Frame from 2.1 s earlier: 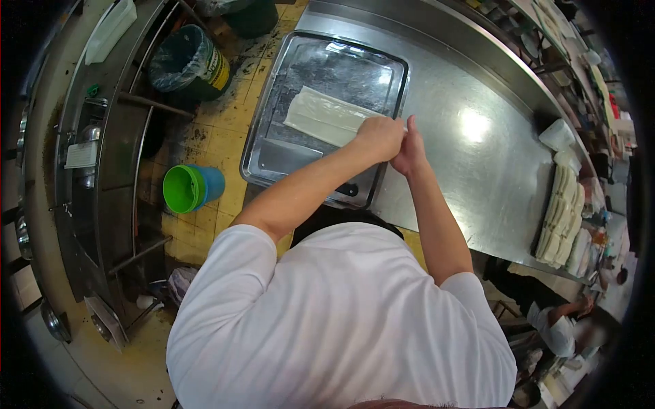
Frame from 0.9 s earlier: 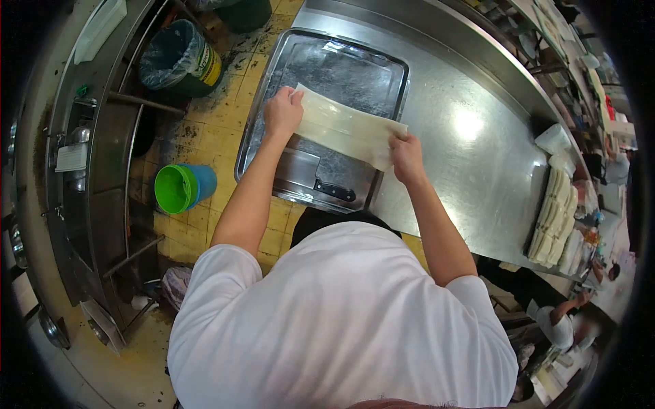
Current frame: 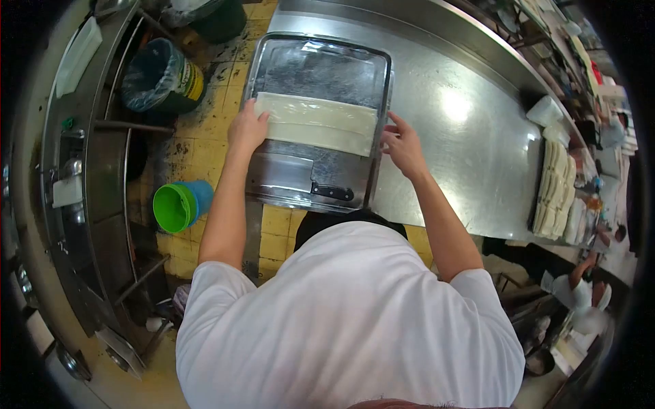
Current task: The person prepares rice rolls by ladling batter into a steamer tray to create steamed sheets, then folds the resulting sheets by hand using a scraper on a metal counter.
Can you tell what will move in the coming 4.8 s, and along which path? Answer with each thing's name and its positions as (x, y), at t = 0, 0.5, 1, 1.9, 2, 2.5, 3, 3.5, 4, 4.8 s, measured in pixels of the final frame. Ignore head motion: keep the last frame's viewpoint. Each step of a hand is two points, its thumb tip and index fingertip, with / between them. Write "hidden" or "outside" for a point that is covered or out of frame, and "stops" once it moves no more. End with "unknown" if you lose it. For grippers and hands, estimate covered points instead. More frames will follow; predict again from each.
long metal ladle with wooden handle: hidden hidden hidden (456, 402) (456, 402) (472, 378) (472, 387) (479, 382) stops
left hand: (263, 111)/(251, 101) (353, 144)/(348, 130) (430, 253)/(429, 247) (469, 349)/(482, 344) (475, 356)/(488, 351) (490, 369)/(492, 367) (484, 367)/(487, 364) stops
right hand: (385, 134)/(389, 116) (415, 194)/(420, 179) (445, 273)/(448, 267) (461, 404)/(462, 407) outside (461, 393)/(454, 394) (459, 394)/(457, 395) (461, 389)/(459, 389) stops

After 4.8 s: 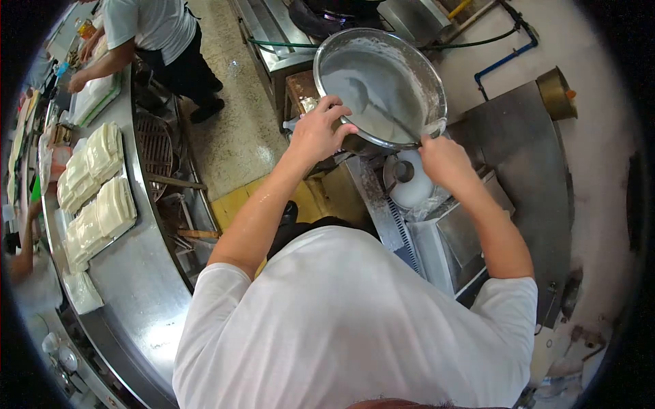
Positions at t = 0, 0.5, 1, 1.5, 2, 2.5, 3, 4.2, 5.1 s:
long metal ladle with wooden handle: (391, 118) (413, 135) (427, 131) (417, 119) (395, 113) (400, 131) (423, 135) (448, 128) (412, 142)
right hand: (429, 153)/(432, 151) (450, 145)/(453, 145) (457, 146)/(462, 147) (446, 153)/(446, 150) (428, 158)/(432, 156) (437, 152)/(442, 153) (456, 143)/(460, 149) (453, 187)/(457, 173) (436, 199)/(448, 184)

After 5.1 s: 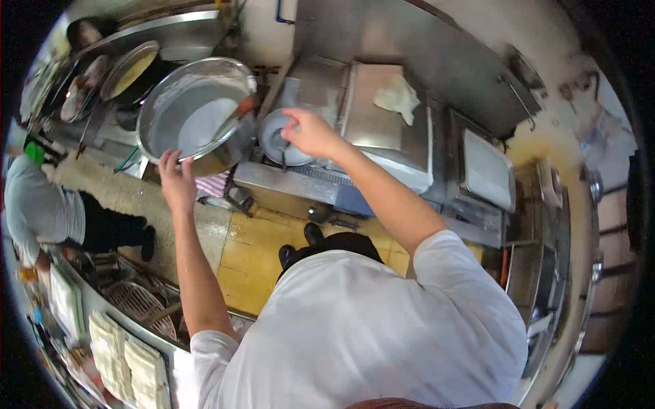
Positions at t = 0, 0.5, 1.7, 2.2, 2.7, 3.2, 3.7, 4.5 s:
steel steamer lid: (389, 110) (389, 110) (388, 116) (396, 114) (461, 66) (337, 309) outside (219, 405)
folded cream towel: (397, 98) (397, 98) (395, 97) (404, 92) (488, 50) (388, 284) outside outside
left hand: (188, 158)/(179, 151) (272, 194)/(259, 180) (355, 256)/(338, 250) (332, 303)/(313, 304) (306, 312)/(288, 310) (292, 370)/(276, 373) (316, 404)/outside (338, 398)/(339, 406)
right hand: (285, 133)/(287, 113) (444, 171)/(446, 168) (393, 91)/(397, 95) (407, 90)/(412, 90) (493, 55)/(493, 51) (403, 240)/(424, 205) outside/(204, 407) outside/(199, 407)

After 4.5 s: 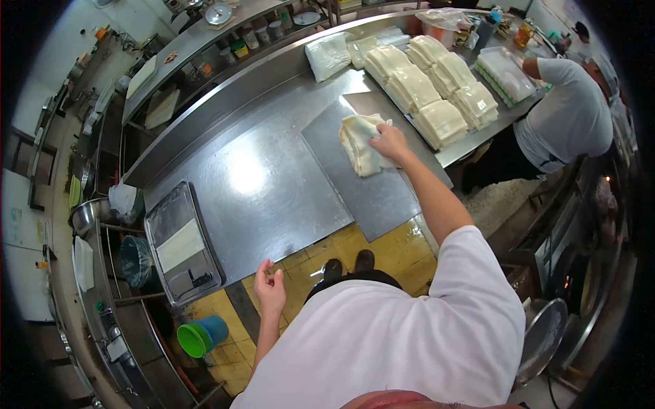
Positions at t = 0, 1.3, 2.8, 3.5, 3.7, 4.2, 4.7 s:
steel steamer lid: (370, 164) (370, 179) stops
left hand: (279, 272)/(268, 260) (346, 320)/(352, 318) (326, 405)/(342, 408) outside outside outside outside
right hand: (370, 141)/(379, 136) (337, 365)/(344, 366) outside outside outside outside outside

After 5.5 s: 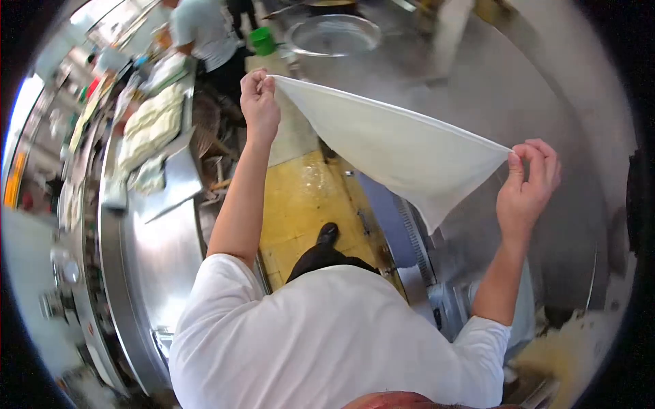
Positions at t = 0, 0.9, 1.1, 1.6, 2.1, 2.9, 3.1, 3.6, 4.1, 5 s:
white steaming cloth: (394, 145) (116, 263) (122, 281) (94, 286) (149, 277) (160, 278) (158, 280) (162, 276) (155, 279) (163, 276)
thin translucent rice sheet: (394, 145) (112, 264) (114, 282) (92, 288) (154, 276) stops
left hand: (269, 78)/(269, 76) (83, 323)/(85, 323) (86, 333)/(87, 334) (86, 342)/(90, 344) (192, 318)/(191, 320) (139, 290)/(136, 297) (141, 283)/(137, 287) (139, 313)/(138, 315) (139, 318)/(138, 318) (157, 314)/(151, 315)
right hand: (514, 152)/(519, 151) (75, 188)/(73, 184) (72, 216)/(71, 213) (73, 225)/(73, 224) (173, 223)/(172, 222) (133, 274)/(133, 266) (138, 284)/(137, 278) (127, 249)/(125, 248) (127, 242)/(126, 243) (136, 249)/(127, 245)

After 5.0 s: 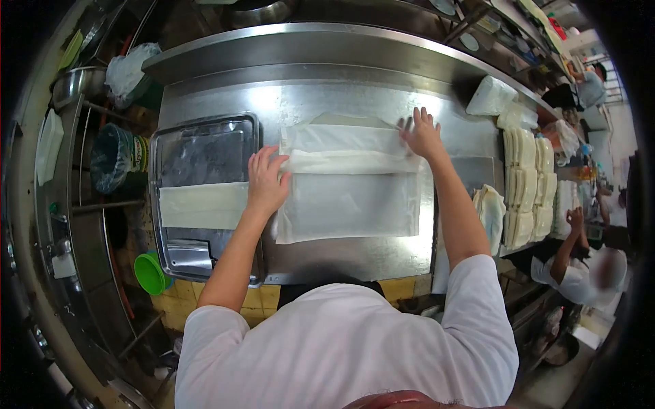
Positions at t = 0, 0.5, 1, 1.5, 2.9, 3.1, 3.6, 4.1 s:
white steaming cloth: (350, 184) (348, 181) (344, 181) (343, 183) (353, 220) stops
left hand: (287, 174)/(285, 158) (283, 175)/(280, 159) (287, 178)/(287, 158) (290, 166)/(290, 156) (367, 307)/(374, 298) (360, 333)/(369, 328) (319, 376)/(326, 375) outside
right hand: (407, 132)/(417, 109) (406, 123)/(430, 102) (343, 103)/(364, 80) (306, 122)/(322, 94) (426, 320)/(438, 310) (397, 358)/(409, 354) (307, 408)/outside outside

